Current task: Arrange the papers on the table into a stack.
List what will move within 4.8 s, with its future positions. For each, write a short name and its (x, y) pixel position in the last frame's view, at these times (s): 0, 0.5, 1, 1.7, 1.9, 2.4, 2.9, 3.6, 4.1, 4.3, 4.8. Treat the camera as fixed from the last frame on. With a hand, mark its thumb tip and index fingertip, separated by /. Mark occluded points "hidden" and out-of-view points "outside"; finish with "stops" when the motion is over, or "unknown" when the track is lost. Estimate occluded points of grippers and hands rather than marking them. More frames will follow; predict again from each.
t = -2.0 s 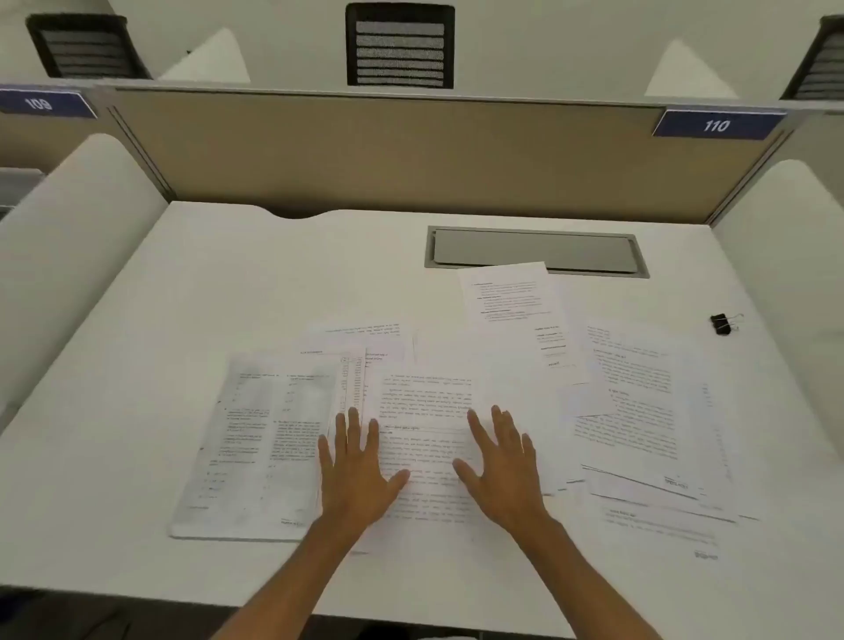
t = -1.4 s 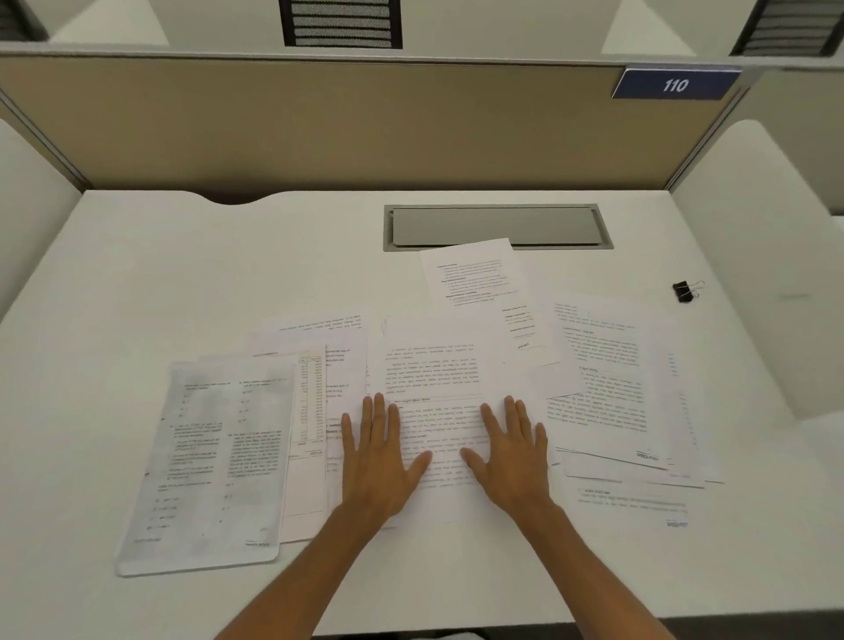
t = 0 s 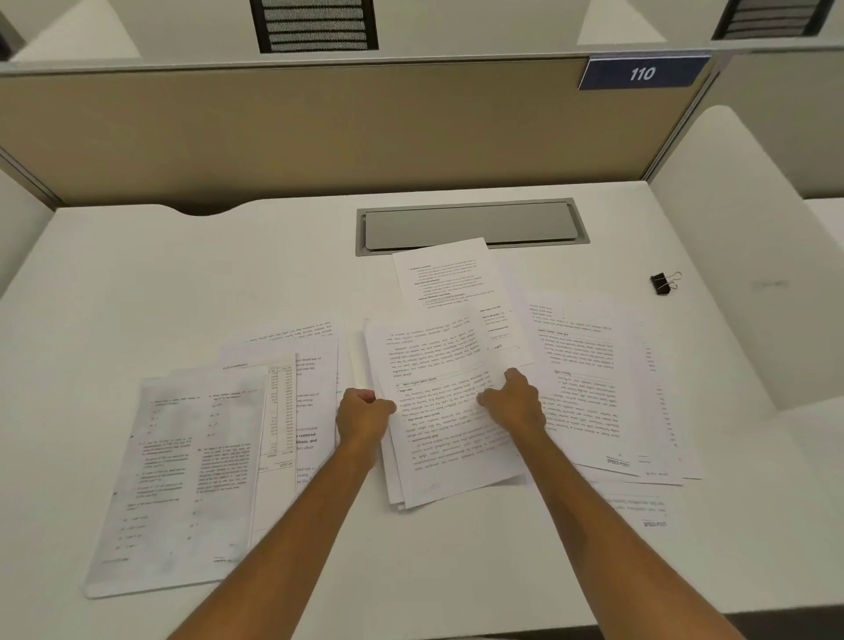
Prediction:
stack of printed white papers: (446, 402) (447, 405) (443, 406) (455, 395) (465, 373) (480, 324) (481, 323) (512, 325) (581, 373) (599, 382) (605, 389)
left hand: (394, 407)/(377, 397) (395, 414)/(379, 400) (390, 416)/(390, 408) (400, 410)/(391, 397) (406, 378)/(380, 370) (427, 332)/(420, 330) (431, 331)/(422, 327) (453, 326)/(447, 317) (520, 367)/(513, 358) (538, 375)/(526, 364) (549, 382)/(536, 375)
right hand: (482, 397)/(505, 376) (493, 408)/(494, 385) (485, 404)/(504, 377) (500, 392)/(501, 366) (510, 380)/(511, 354) (517, 329)/(529, 325) (516, 320)/(534, 311) (547, 331)/(562, 320) (617, 384)/(631, 377) (631, 399)/(656, 385) (626, 394)/(661, 387)

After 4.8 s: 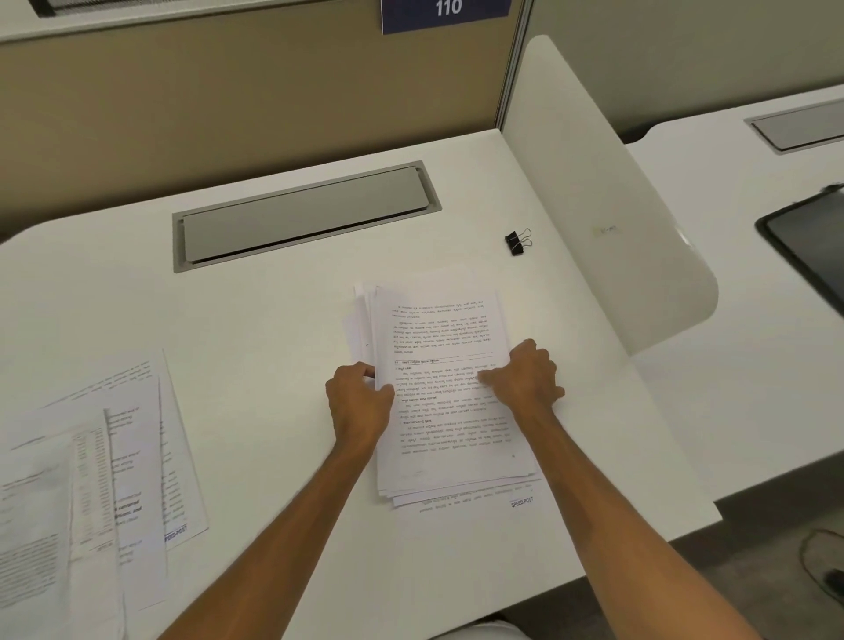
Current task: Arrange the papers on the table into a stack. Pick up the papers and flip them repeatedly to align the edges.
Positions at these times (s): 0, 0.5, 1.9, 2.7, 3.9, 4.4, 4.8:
stack of printed white papers: (442, 383) (434, 391) (386, 366) (331, 324) (318, 332) (325, 328) (339, 325)
left hand: (394, 382)/(380, 376) (386, 395)/(375, 400) (327, 380)/(310, 371) (266, 364)/(243, 343) (170, 282)/(188, 281) (226, 310)/(210, 306) (247, 367)/(252, 355)
right hand: (478, 374)/(515, 357) (473, 388)/(510, 366) (446, 373)/(444, 339) (388, 341)/(400, 297) (397, 207)/(421, 244) (381, 281)/(407, 258) (423, 323)/(407, 310)

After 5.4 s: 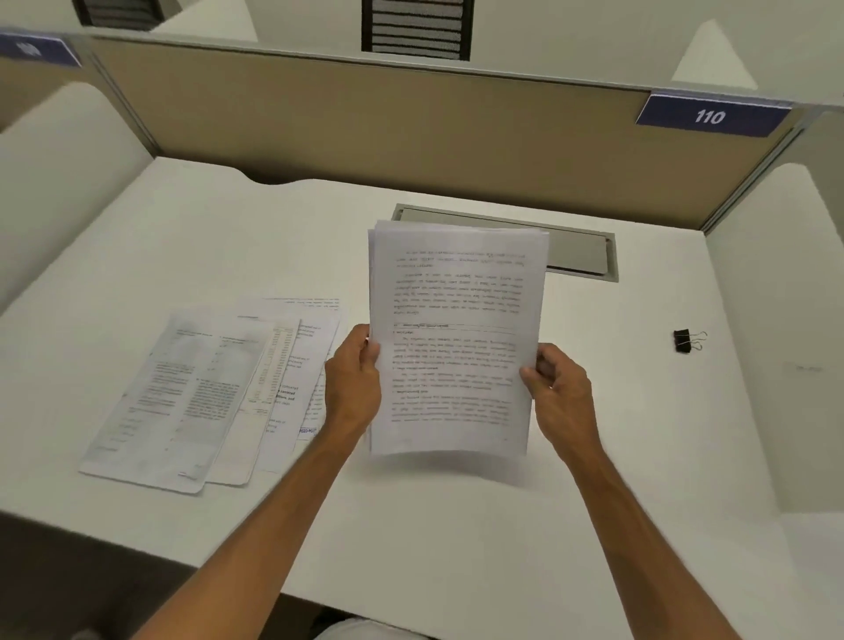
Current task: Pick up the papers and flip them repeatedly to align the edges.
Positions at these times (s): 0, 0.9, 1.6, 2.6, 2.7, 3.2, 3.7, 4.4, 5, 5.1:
stack of printed white papers: (454, 343) (242, 391) (225, 382) (258, 372) (256, 371) (261, 371) (261, 368) (247, 293) (239, 294) (240, 292)
left hand: (370, 341)/(381, 343) (182, 357)/(183, 356) (174, 375)/(169, 374) (184, 367)/(187, 355) (186, 366)/(191, 359) (202, 361)/(208, 357) (198, 358)/(191, 354) (184, 305)/(191, 288) (183, 286)/(186, 260) (181, 282)/(183, 258)
right hand: (527, 371)/(517, 358) (300, 403)/(298, 396) (276, 385)/(284, 384) (309, 374)/(334, 360) (304, 373)/(337, 362) (311, 363)/(326, 366) (306, 360)/(318, 348) (304, 314)/(310, 291) (294, 288)/(318, 271) (299, 289)/(314, 271)

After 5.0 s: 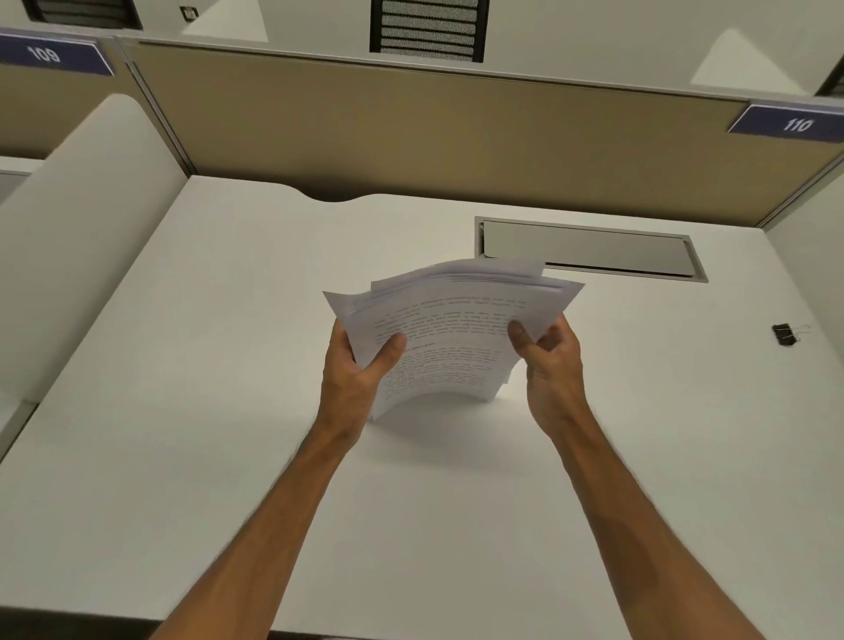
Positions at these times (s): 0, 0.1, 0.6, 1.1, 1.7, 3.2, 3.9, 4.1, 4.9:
stack of printed white papers: (446, 337) (446, 334) (445, 336) (446, 332) (438, 333) (440, 322) (437, 333) (431, 343) (470, 368)
left hand: (400, 335)/(378, 303) (397, 330)/(376, 302) (388, 343)/(378, 314) (387, 333)/(378, 305) (375, 333)/(365, 316) (387, 314)/(374, 295) (363, 352)/(372, 342) (365, 351)/(371, 331) (385, 393)/(362, 374)
right hand: (509, 325)/(516, 303) (507, 325)/(513, 304) (485, 358)/(488, 328) (499, 342)/(500, 315) (497, 337)/(506, 309) (484, 328)/(502, 302) (498, 358)/(489, 339) (500, 358)/(516, 339) (541, 409)/(545, 386)

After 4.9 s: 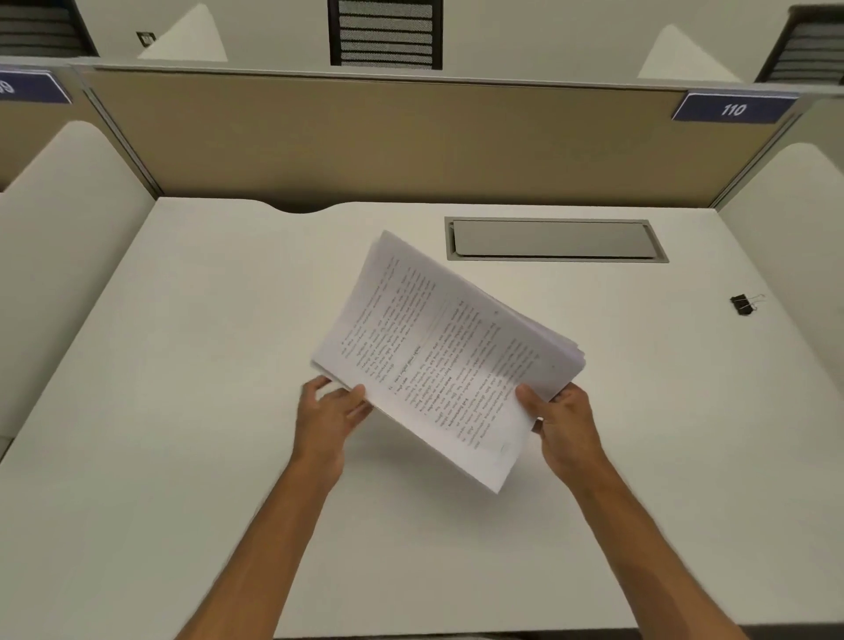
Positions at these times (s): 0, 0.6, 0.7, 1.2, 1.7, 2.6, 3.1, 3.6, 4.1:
stack of printed white papers: (446, 359) (490, 369) (498, 365) (506, 372) (508, 369) (502, 334) (497, 342) (496, 344) (496, 357)
left hand: (365, 391)/(343, 375) (390, 371)/(392, 349) (396, 373)/(400, 353) (428, 362)/(411, 359) (404, 336)/(407, 352) (393, 359)/(403, 344) (393, 373)/(398, 361) (387, 376)/(397, 354) (374, 393)/(396, 350)
right hand: (517, 392)/(519, 369) (585, 371)/(576, 354) (587, 367)/(581, 345) (587, 357)/(586, 342) (600, 321)/(596, 339) (598, 344)/(585, 328) (584, 356)/(575, 337) (571, 358)/(572, 327) (576, 359)/(568, 345)

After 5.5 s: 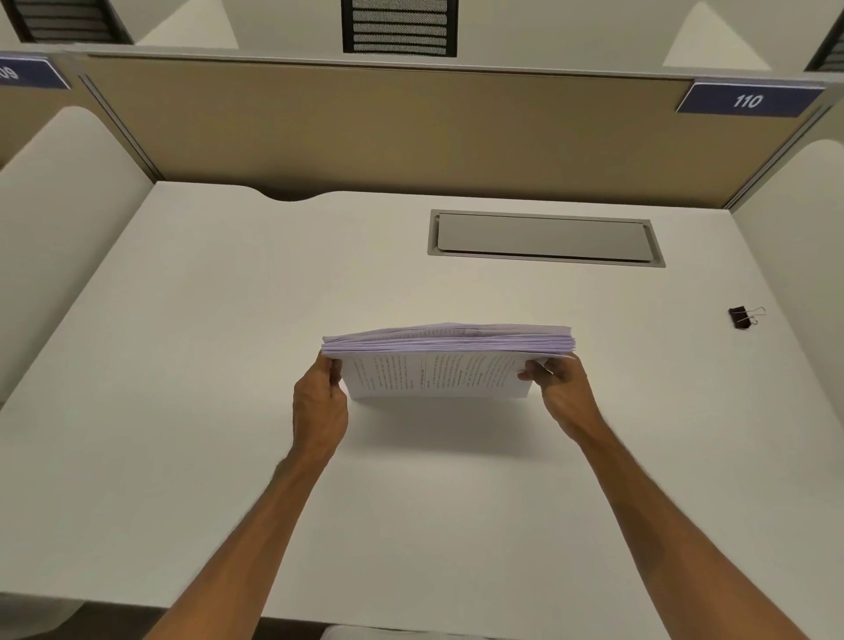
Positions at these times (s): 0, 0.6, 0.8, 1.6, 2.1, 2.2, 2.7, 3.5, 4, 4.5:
stack of printed white papers: (446, 363) (441, 377) (441, 390) (470, 378) (503, 377) (506, 361) (513, 360) (541, 428) (570, 455) (601, 459)
left hand: (323, 382)/(340, 348) (322, 353)/(331, 363) (329, 342)/(336, 354) (382, 379)/(384, 366) (426, 347)/(436, 324) (428, 348)/(439, 330) (427, 364)/(445, 362) (454, 378)/(470, 381) (492, 356)/(494, 354) (536, 353)/(536, 350)
right hand: (532, 367)/(524, 352) (536, 374)/(523, 361) (533, 398)/(520, 380) (557, 440)/(550, 409) (565, 375)/(561, 353) (567, 370)/(563, 349) (567, 372)/(564, 347) (598, 414)/(586, 377) (626, 447)/(613, 411) (660, 457)/(648, 425)

